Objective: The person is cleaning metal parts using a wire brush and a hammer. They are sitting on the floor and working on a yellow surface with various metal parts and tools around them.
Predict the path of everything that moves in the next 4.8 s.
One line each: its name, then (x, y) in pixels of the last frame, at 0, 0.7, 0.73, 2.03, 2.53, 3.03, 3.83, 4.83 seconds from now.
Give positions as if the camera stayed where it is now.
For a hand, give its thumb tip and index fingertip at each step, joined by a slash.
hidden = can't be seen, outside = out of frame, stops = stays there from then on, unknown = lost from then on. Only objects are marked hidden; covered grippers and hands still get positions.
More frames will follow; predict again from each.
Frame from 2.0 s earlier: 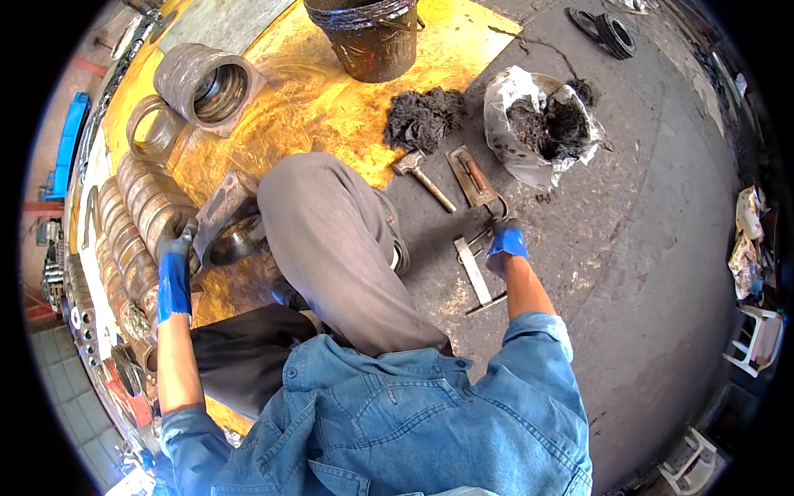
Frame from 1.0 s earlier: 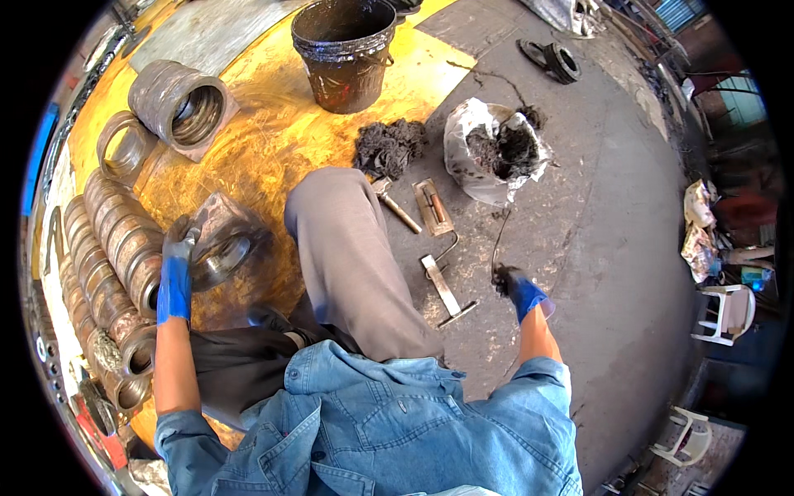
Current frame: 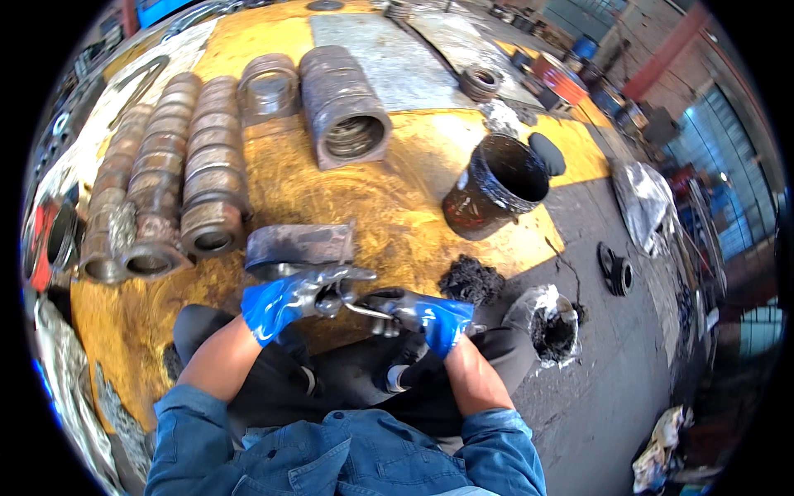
bent metal rod tool: (362, 310) (363, 300) (362, 300) (397, 265) (389, 266) (373, 263) (374, 265) (393, 265)
rusty metal bearing housing: (300, 250) (300, 250) (300, 250) (325, 253) (322, 251) (304, 255) stops
left hand: (353, 301)/(376, 277) (360, 251)/(386, 269) (356, 247)/(385, 265) (328, 224)/(319, 206) (329, 224)/(323, 207) (327, 231)/(321, 214) (332, 232)/(325, 216) (335, 230)/(327, 214)
right hand: (378, 304)/(366, 301) (374, 317)/(372, 311) (375, 318)/(373, 312) (407, 274)/(386, 279) (404, 271)/(388, 279) (388, 264)/(380, 271) (386, 264)/(376, 270) (408, 265)/(401, 271)

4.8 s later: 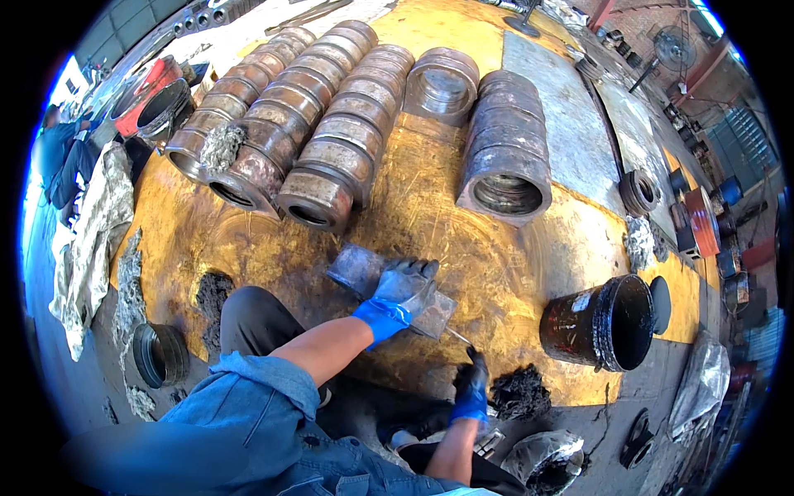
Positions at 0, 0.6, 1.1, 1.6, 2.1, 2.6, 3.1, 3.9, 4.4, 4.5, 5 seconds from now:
bent metal rod tool: (463, 340) (445, 333) (443, 332) (460, 336) (461, 335) (443, 331) (442, 330) (440, 328) (439, 331) (458, 333) (463, 337)
right hand: (477, 350)/(467, 348) (448, 330)/(432, 336) (453, 334)/(440, 332) (477, 345)/(465, 345) (477, 343)/(467, 343) (448, 334)/(437, 332) (450, 328)/(433, 328) (444, 329)/(428, 328) (448, 333)/(435, 334) (473, 342)/(460, 341) (481, 342)/(469, 348)

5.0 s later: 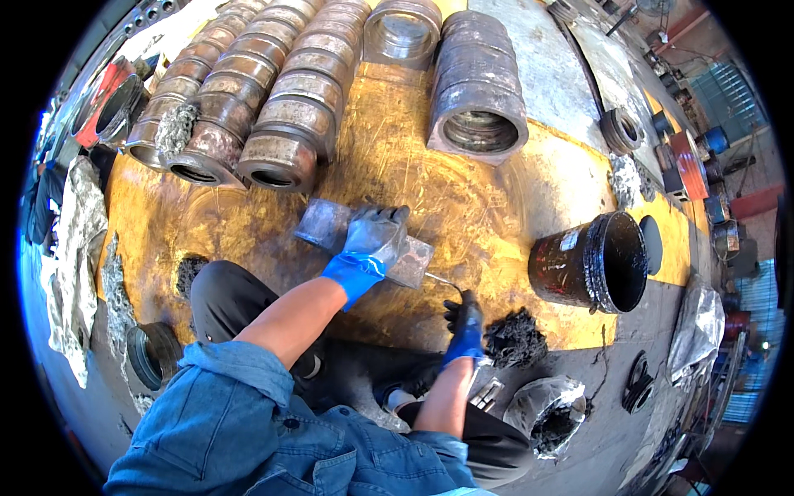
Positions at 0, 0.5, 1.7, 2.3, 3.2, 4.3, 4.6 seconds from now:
bent metal rod tool: (448, 283) (447, 282) (441, 280) (445, 283) (431, 275) (430, 285) (408, 273)
rusty metal bearing housing: (365, 244) (364, 243) (362, 243) (368, 243) (373, 243) (391, 258) (390, 252)
left hand: (402, 236)/(402, 208) (402, 236)/(402, 206) (399, 234)/(401, 210) (405, 234)/(407, 210) (396, 226)/(396, 207) (391, 222)/(395, 205) (399, 226)/(401, 207)
right hand: (468, 286)/(456, 294) (465, 288)/(457, 291) (452, 283)/(443, 286) (461, 291)/(450, 290) (447, 279)/(430, 283) (445, 295)/(432, 298) (411, 271)/(401, 277)

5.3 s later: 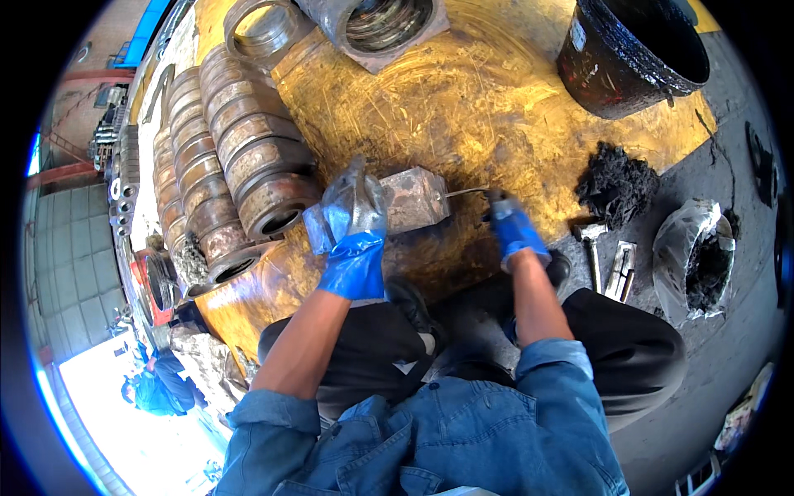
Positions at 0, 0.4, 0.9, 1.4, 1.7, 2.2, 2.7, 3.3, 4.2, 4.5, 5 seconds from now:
bent metal rod tool: (475, 190) (478, 188) (470, 192) (458, 195) (492, 198) (497, 195) (488, 196) (455, 193) (456, 192) (460, 199) (454, 193)
left hand: (370, 179)/(361, 158) (373, 188)/(358, 161) (376, 174)/(368, 154) (376, 176)/(376, 156) (365, 177)/(368, 170) (368, 176)/(364, 157) (371, 172)/(370, 160) (375, 177)/(366, 161) (362, 185)/(358, 168) (375, 168)/(377, 169) (378, 182)/(365, 157)
right hand: (490, 193)/(487, 202) (494, 188)/(491, 200) (479, 193)/(480, 201) (448, 198)/(453, 200) (495, 205)/(493, 210) (522, 195)/(511, 208) (515, 196)/(503, 206) (468, 194)/(465, 210) (473, 185)/(470, 207) (462, 193)/(463, 205) (463, 196)/(467, 207)

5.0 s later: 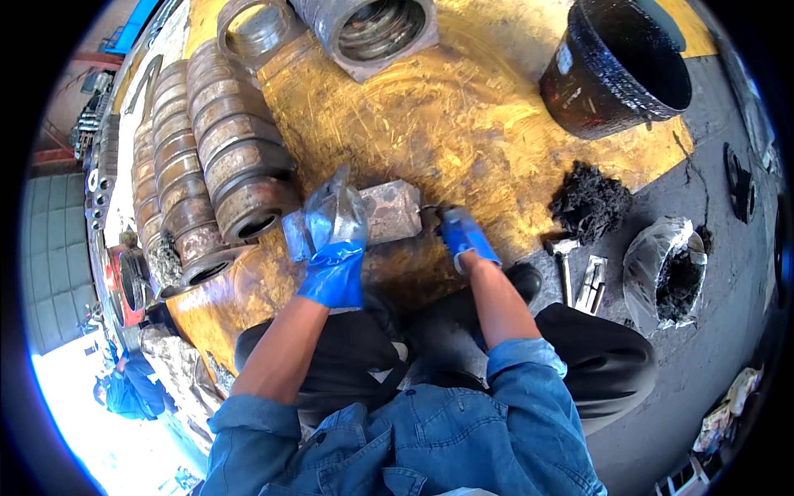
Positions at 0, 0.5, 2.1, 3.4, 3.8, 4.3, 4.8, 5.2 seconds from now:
bent metal rod tool: (432, 206) (449, 204) (590, 209) (606, 227) stops
flat metal scraper with T-handle: hidden hidden hidden (540, 345) (540, 342) (540, 335) (543, 339) (531, 325)
rusty metal bearing housing: (355, 218) (354, 222) (363, 223) (371, 219) (368, 222) (373, 227) (376, 230) (359, 229)
left hand: (359, 193)/(349, 168) (347, 197)/(340, 174) (355, 196)/(344, 168) (330, 184)/(326, 156) (333, 198)/(333, 175) (342, 208)/(346, 189) (345, 211)/(350, 193) (349, 213)/(354, 194)
right hand: (440, 210)/(442, 220) (467, 198)/(463, 220) (617, 217)/(603, 213) (536, 374)/(538, 379) (534, 368)/(526, 372) (513, 361)/(519, 363) (525, 359)/(524, 362) (518, 359)/(516, 361)

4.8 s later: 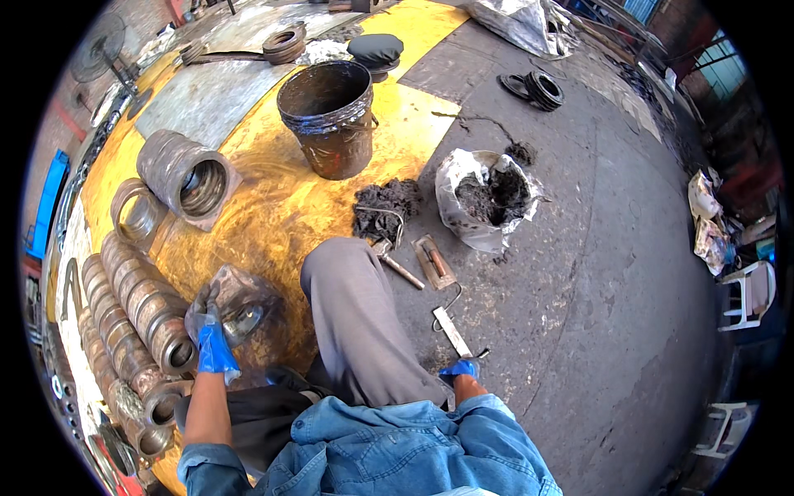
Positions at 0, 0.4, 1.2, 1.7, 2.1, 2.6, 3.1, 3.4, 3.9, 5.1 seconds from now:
flat metal scraper with T-handle: (453, 334) (440, 334) (472, 331) (473, 331) (477, 321) (498, 134) (284, 284) (282, 293) (273, 290) (269, 294)
left hand: (211, 300)/(210, 288) (213, 300)/(212, 288) (219, 295)/(218, 287) (211, 300)/(206, 293) (219, 290)/(216, 285) (219, 289)/(217, 284) (208, 289)/(202, 280) (215, 282)/(206, 271) stops
right hand: (451, 359)/(456, 363) (453, 366)/(456, 369) (478, 361)/(476, 364) (492, 349)/(492, 351) (492, 337)/(493, 338) (487, 211)/(480, 202) (309, 296)/(301, 284) (314, 316)/(304, 301) (304, 317)/(295, 297) (304, 323)/(291, 306)

